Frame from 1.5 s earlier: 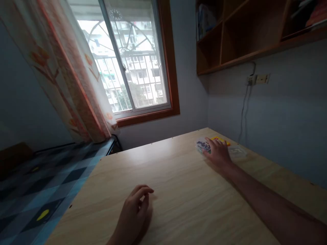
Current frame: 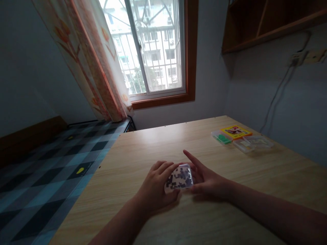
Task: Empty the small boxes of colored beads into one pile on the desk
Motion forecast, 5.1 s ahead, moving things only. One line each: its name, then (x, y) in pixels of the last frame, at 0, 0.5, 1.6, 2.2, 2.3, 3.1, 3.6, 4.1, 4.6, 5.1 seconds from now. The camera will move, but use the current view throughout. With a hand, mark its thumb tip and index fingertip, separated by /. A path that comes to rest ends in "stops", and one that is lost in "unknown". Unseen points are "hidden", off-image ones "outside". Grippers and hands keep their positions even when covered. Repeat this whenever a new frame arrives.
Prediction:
clear plastic box for brown beads: (180, 178) (191, 179) (184, 174) (185, 175) (185, 175) (180, 177) (179, 179) (177, 160) (153, 163) (154, 164)
brown beads: (179, 180) hidden hidden hidden hidden (174, 184) (173, 184) (171, 165) (161, 172) (151, 178)
left hand: (177, 190)/(182, 167) (181, 187)/(188, 178) (179, 182)/(182, 177) (182, 187)/(185, 179) (184, 188)/(187, 175) (164, 160)/(167, 166) (162, 159)/(167, 162) (174, 184)/(166, 161) (172, 177)/(162, 163) (172, 177)/(165, 163)
right hand: (193, 189)/(185, 151) (188, 166)/(179, 178) (191, 186)/(181, 163) (191, 195)/(183, 157) (189, 193)/(183, 157) (191, 196)/(183, 154) (187, 195)/(179, 160) (181, 171)/(175, 147) (177, 171)/(155, 166) (176, 167)/(158, 169)

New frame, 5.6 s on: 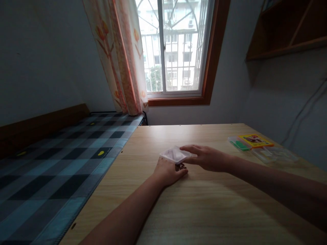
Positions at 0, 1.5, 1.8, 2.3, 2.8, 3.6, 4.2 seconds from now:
clear plastic box for brown beads: (174, 155) (208, 146) (212, 139) (216, 135) stops
clear plastic box for green beads: (240, 144) (240, 144) (240, 144) (234, 141) (226, 151) (200, 170) (209, 168)
green beads: (242, 145) (242, 145) (242, 145) (235, 149) (227, 152) (198, 172) (210, 170)
left hand: (187, 171)/(180, 157) (187, 164)/(188, 166) (181, 159)/(181, 162) (178, 156)/(178, 158) (154, 139)/(160, 142) (196, 179)/(205, 171) (203, 179)/(206, 166)
right hand: (194, 159)/(179, 161) (207, 158)/(203, 148) (210, 147)/(207, 140) (230, 146)/(233, 134) (223, 156)/(221, 149) (207, 178)/(201, 155) (209, 182)/(201, 163)

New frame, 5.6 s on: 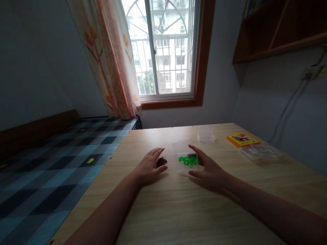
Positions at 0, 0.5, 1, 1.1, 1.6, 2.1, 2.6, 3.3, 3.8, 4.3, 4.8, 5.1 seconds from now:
clear plastic box for green beads: (187, 159) (174, 153) (161, 154) (161, 157) (168, 149) (163, 162) (184, 147) (210, 155) (209, 156) (211, 152) (213, 148) (218, 147)
green beads: (188, 161) (174, 156) (167, 165) (167, 165) (167, 165) (167, 165) (167, 165) (167, 161) (168, 162) stops
left hand: (167, 166)/(165, 150) (170, 172)/(167, 155) (171, 170)/(170, 160) (172, 170)/(172, 160) (172, 172)/(169, 157) (172, 172)/(170, 161) (173, 170)/(168, 154) (192, 179)/(190, 163) (184, 170)/(178, 159) (195, 184)/(193, 166) (198, 195)/(199, 171) (198, 193)/(198, 172)
right hand: (190, 173)/(189, 147) (180, 163)/(173, 141) (180, 165)/(163, 158) (180, 165)/(162, 161) (187, 156)/(172, 154) (181, 164)/(172, 167) (191, 156)/(189, 139) (216, 165)/(213, 159) (216, 166)/(214, 164) (218, 161)/(217, 159) (214, 159)/(211, 153) (228, 145)/(224, 140)

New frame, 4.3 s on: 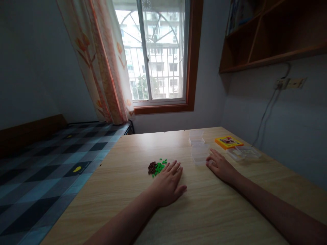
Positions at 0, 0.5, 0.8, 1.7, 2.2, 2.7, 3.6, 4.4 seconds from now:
clear plastic box for brown beads: (197, 139) (197, 139) (197, 139) (197, 139) (197, 139) (197, 139) (190, 141) (155, 144)
clear plastic box for green beads: (201, 155) (203, 152) (207, 150) (205, 147) (185, 144) (155, 145) (122, 149) (123, 146)
left hand: (186, 187)/(184, 170) (188, 198)/(190, 175) (188, 196)/(189, 175) (188, 198)/(189, 176) (173, 169)/(174, 164) (159, 158)/(157, 158) (124, 155)/(124, 156) (148, 152)/(151, 147)
right hand: (207, 164)/(207, 162) (204, 162)/(201, 156) (216, 148)/(213, 144) (207, 154)/(204, 151) (192, 156)/(185, 157) (166, 154)/(164, 157) (190, 145)/(189, 143) (173, 148)/(170, 144)

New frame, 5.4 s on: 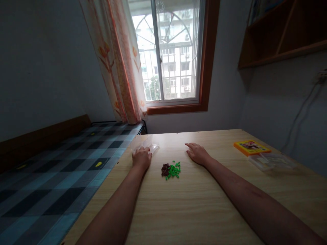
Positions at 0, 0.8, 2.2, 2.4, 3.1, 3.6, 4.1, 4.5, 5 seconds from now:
small clear box for yellow beads: (262, 163) (262, 163) (210, 159) (200, 168) (204, 172) (202, 169) (201, 172) (201, 176) (195, 176)
yellow beads: hidden hidden hidden hidden hidden (204, 179) (198, 179) (194, 178) (188, 178)
left hand: (150, 153)/(149, 151) (150, 151)/(150, 146) (175, 161)/(176, 155) (191, 175)/(192, 162) (195, 176)/(203, 173) (196, 178)/(199, 166) (195, 181)/(200, 170) (196, 184)/(203, 177) (188, 163)/(191, 162)
right hand: (188, 151)/(185, 145) (191, 152)/(187, 147) (211, 168)/(211, 155) (200, 175)/(200, 159) (206, 177)/(201, 159) (210, 168)/(205, 162) (205, 180)/(203, 163) (200, 186)/(196, 169) (201, 185)/(201, 158)

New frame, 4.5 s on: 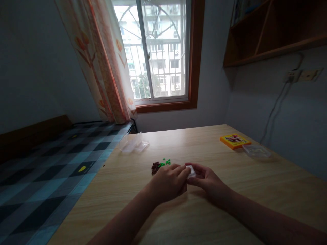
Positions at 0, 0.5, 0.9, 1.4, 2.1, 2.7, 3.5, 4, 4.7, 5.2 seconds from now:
small clear box for yellow beads: (189, 172) (184, 173) (182, 175) (168, 157) (155, 166) (165, 155) (114, 155) (127, 151) stops
clear plastic box with pale beads: (257, 151) (257, 151) (257, 151) (257, 151) (257, 151) (257, 151) (257, 151) (257, 151) (251, 152) (218, 174)
yellow beads: (183, 175) (178, 175) (177, 173) (169, 158) hidden hidden (160, 165) stops
left hand: (185, 181)/(191, 173) (177, 161)/(180, 159) (166, 155)/(168, 155) (165, 175)/(159, 155) unknown
right hand: (189, 182)/(185, 166) (189, 181)/(190, 154) (186, 182)/(183, 161) (178, 163)/(168, 151) (168, 171)/(159, 170) (170, 166)/(168, 147) (181, 153)/(177, 153) (202, 165)/(193, 160) (254, 158)/(252, 149) (221, 182)/(217, 165)

